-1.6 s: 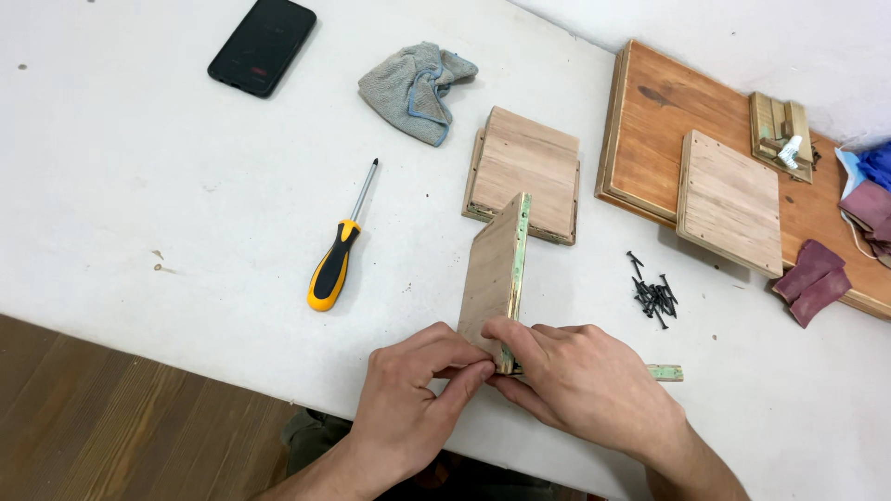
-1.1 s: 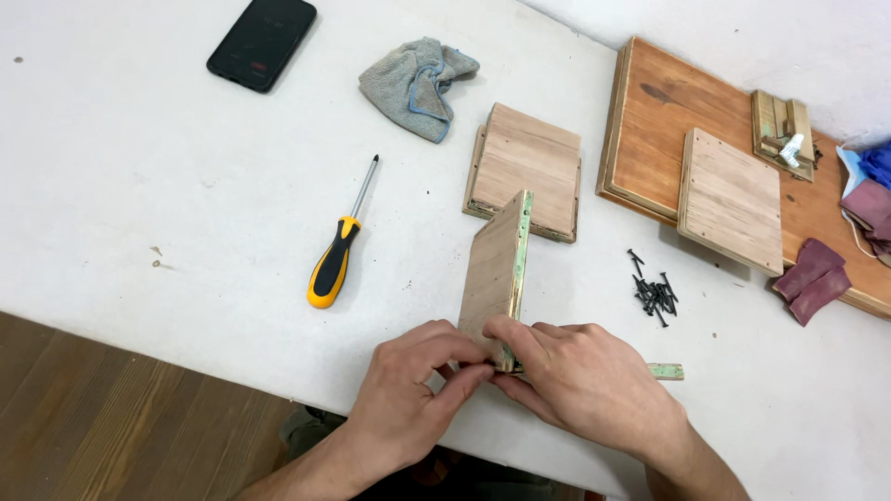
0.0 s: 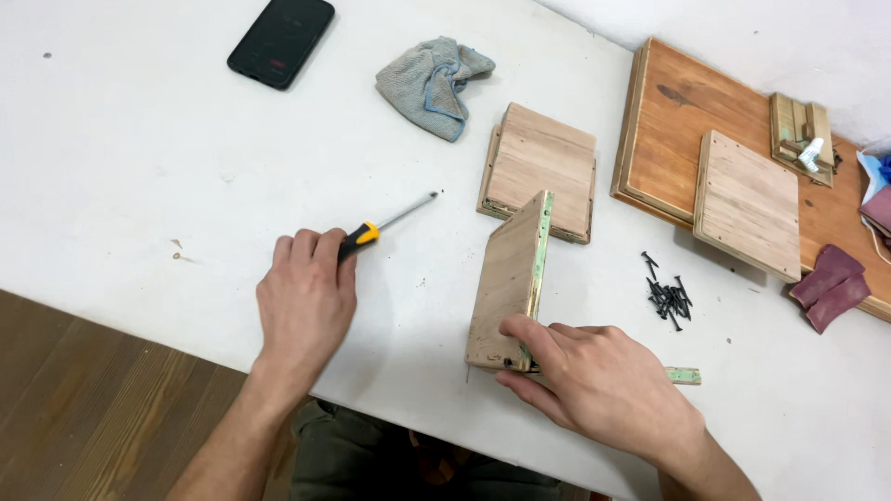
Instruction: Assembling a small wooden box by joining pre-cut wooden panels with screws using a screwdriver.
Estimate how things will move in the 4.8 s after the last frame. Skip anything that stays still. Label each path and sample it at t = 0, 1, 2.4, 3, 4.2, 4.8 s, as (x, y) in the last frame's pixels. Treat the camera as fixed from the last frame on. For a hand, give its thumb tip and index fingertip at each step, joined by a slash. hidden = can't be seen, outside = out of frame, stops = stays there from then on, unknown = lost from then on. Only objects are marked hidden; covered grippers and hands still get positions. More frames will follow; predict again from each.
yellow and black screwdriver: (359, 238) (364, 375) (379, 374) (379, 373) (356, 372) (322, 251)
left hand: (349, 260)/(341, 239) (342, 399)/(357, 374) (360, 376)/(368, 397) (326, 366)/(355, 352) (330, 376)/(332, 367) (457, 385)/(442, 303)

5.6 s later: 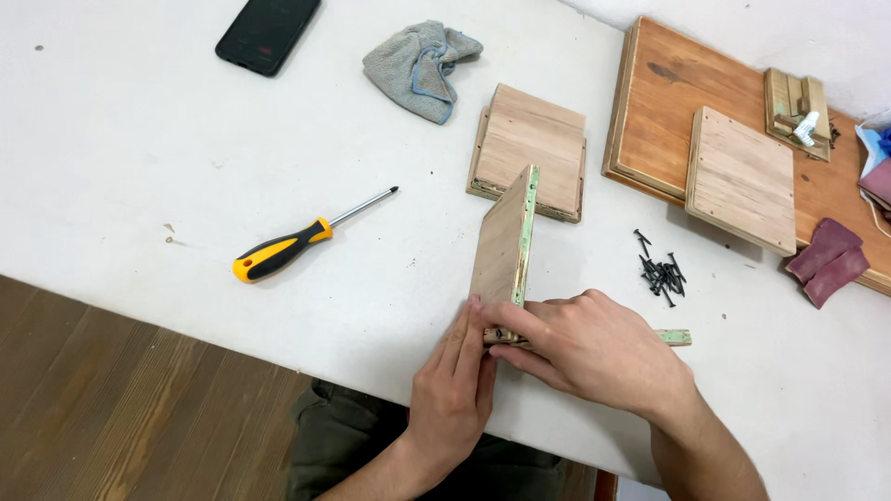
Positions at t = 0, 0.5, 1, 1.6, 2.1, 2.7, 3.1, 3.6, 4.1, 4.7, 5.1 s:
green-edged plywood panel with face holes: (505, 255) (502, 251) (520, 285) (505, 279) (484, 264) (481, 267) (485, 268) (486, 268) (484, 262) (492, 262) (493, 261)
green-edged plywood panel: (663, 337) (660, 337) (649, 337) (652, 336) (660, 340) (644, 336) (643, 336) (644, 336) (644, 332) (656, 340) (654, 337)
black screw: hidden hidden hidden hidden (455, 339) (454, 347) (469, 346) (474, 349) stops
left hand: (491, 351)/(477, 309) (483, 363)/(467, 341) (648, 206)/(643, 219) (688, 188)/(695, 194) (449, 353)/(462, 349) (433, 355)/(448, 346) (441, 348)/(457, 344) (453, 354)/(461, 344) (462, 348)/(473, 339) (467, 348)/(463, 354) (468, 341)/(472, 350)
right hand: (498, 353)/(493, 315) (496, 357)/(509, 337) (524, 357)/(523, 338) (513, 347)/(514, 337) (505, 357)/(516, 342) (507, 362)/(511, 339) (511, 368)/(512, 338) (511, 367)/(505, 340) stops

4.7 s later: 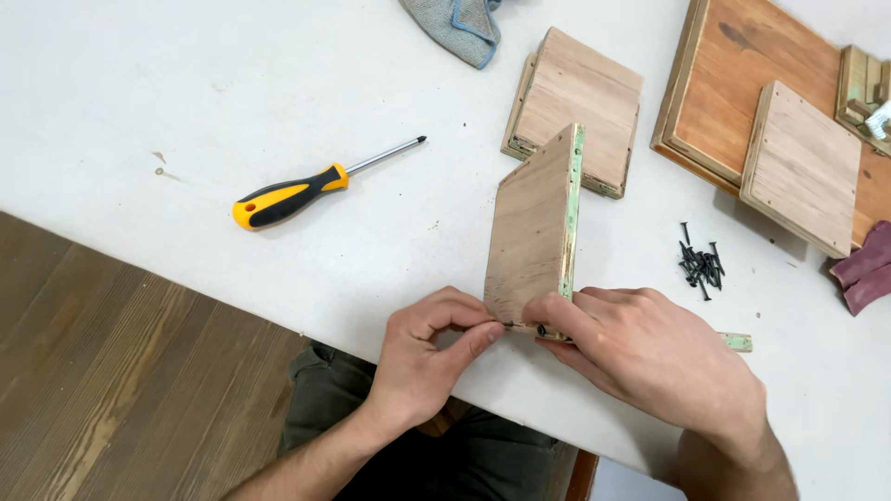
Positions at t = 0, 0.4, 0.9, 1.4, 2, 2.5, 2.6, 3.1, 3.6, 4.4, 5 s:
yellow and black screwdriver: (329, 180) (329, 180) (329, 180) (329, 180) (306, 192) (348, 341) (350, 337) (355, 335) (357, 330) (363, 319) (362, 308)
green-edged plywood panel: (727, 341) (726, 337) (725, 338) (723, 342) (716, 344) (704, 337) (704, 338) (701, 333) stops
left hand: (501, 327)/(496, 333) (502, 320)/(504, 329) (499, 311)/(493, 342) (503, 329)/(499, 333) (293, 213)/(300, 205) (312, 342)/(342, 317) (315, 338)/(342, 313) (306, 302)/(359, 342) (312, 350)/(347, 314) (338, 317)/(347, 316) (338, 312)/(355, 293)

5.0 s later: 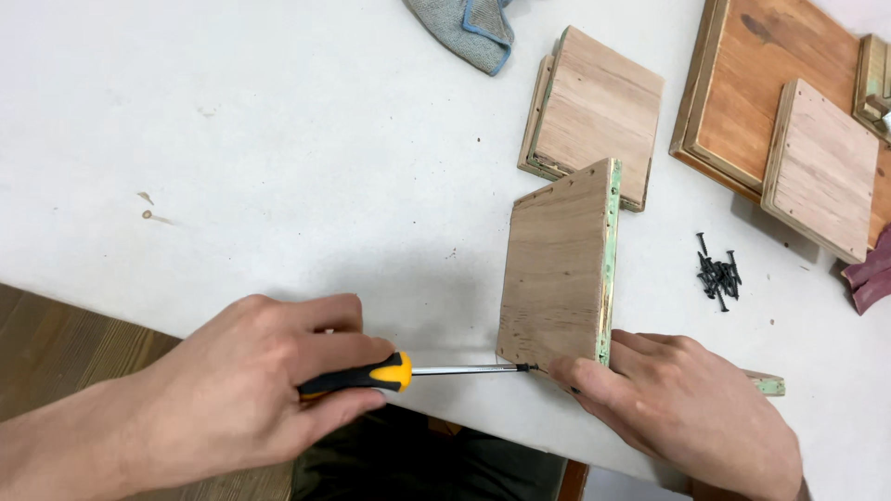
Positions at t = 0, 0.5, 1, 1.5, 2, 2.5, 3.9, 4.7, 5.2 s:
yellow and black screwdriver: (397, 372) (395, 370) (400, 377) (399, 375) (401, 373) (404, 375) (406, 385) (418, 381) (373, 405)
left hand: (381, 396)/(395, 366) (410, 395)/(358, 370) (402, 404)/(354, 385) (379, 362)/(327, 406) (366, 374)/(354, 423) (378, 349)/(355, 422) (421, 410)/(374, 388) (431, 390)/(397, 421) (381, 430)/(382, 415)

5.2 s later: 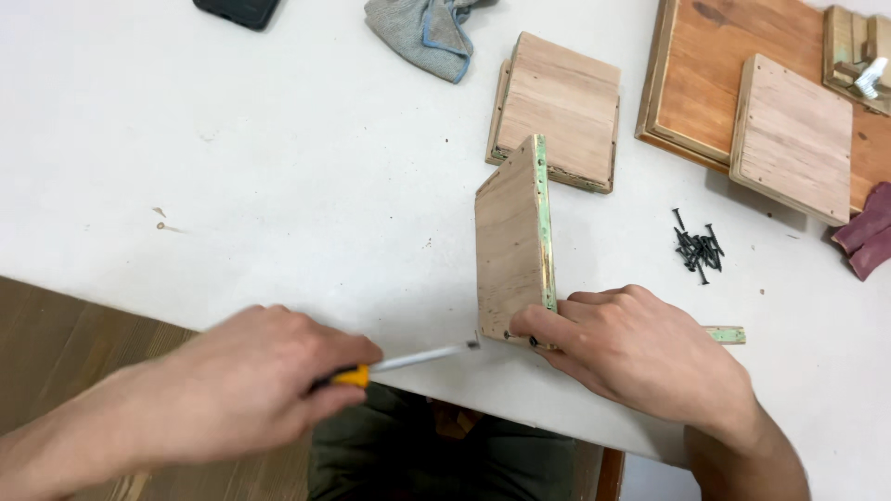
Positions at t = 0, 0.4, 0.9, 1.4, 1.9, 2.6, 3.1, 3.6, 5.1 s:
yellow and black screwdriver: (356, 373) (338, 260) stops
green-edged plywood panel with face holes: (514, 242) (510, 236) (529, 232) (528, 245) (528, 245) (528, 245) (523, 250) (533, 249) (530, 253)
green-edged plywood panel: (713, 334) (702, 342) (693, 345) (614, 346) (614, 346) (614, 346) (557, 345) (552, 340) (543, 347)
black screw: hidden hidden hidden hidden hidden (467, 411) hidden hidden (485, 327)
left hand: (362, 392)/(366, 383) (441, 320)/(430, 265) (507, 333)/(490, 299) outside (554, 451)/(559, 435) (472, 423)/(470, 423) (446, 321)/(451, 319) (460, 319)/(463, 323) (478, 318)/(473, 344)
right hand: (544, 347)/(525, 328) (533, 343)/(520, 316) (524, 339)/(528, 309) (690, 352)/(692, 272) (699, 217)/(694, 221) (458, 427)/(469, 416) (558, 356)/(538, 255) (563, 352)/(558, 289) (547, 357)/(545, 305)

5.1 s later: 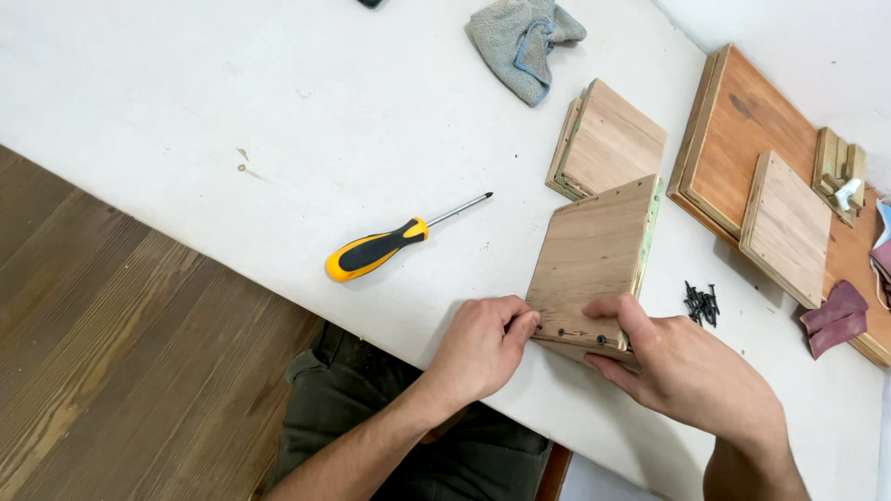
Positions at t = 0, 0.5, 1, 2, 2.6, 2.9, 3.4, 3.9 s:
yellow and black screwdriver: (409, 234) (411, 233) (438, 401) (470, 436) (472, 435) (470, 436) (468, 433) (483, 433)
green-edged plywood panel with face holes: (596, 266) (597, 263) (587, 294) (609, 309) (602, 306) stops
green-edged plywood panel: (585, 355) (747, 403) (736, 367) (720, 339) stops
black screw: (601, 340) (601, 340) (628, 392) (672, 400) (659, 399) stops
black screw: (561, 333) (572, 354) (583, 377) hidden hidden hidden hidden hidden
black screw: (537, 326) (535, 321) (553, 369) (561, 382) (558, 380) (557, 379) (555, 379) (562, 379)
left hand: (533, 316)/(523, 339) (403, 259)/(387, 227) (421, 427)/(434, 389) (454, 462)/(460, 429) (455, 460)/(461, 429) (454, 462)/(459, 430) (450, 459)/(456, 428) (466, 465)/(469, 424)
right hand: (594, 364)/(600, 316) (574, 341)/(604, 309) (597, 384)/(609, 363) (596, 373)/(697, 347) (600, 366)/(683, 361) (616, 380)/(678, 365) (612, 373)/(678, 367) (612, 371)/(674, 364)

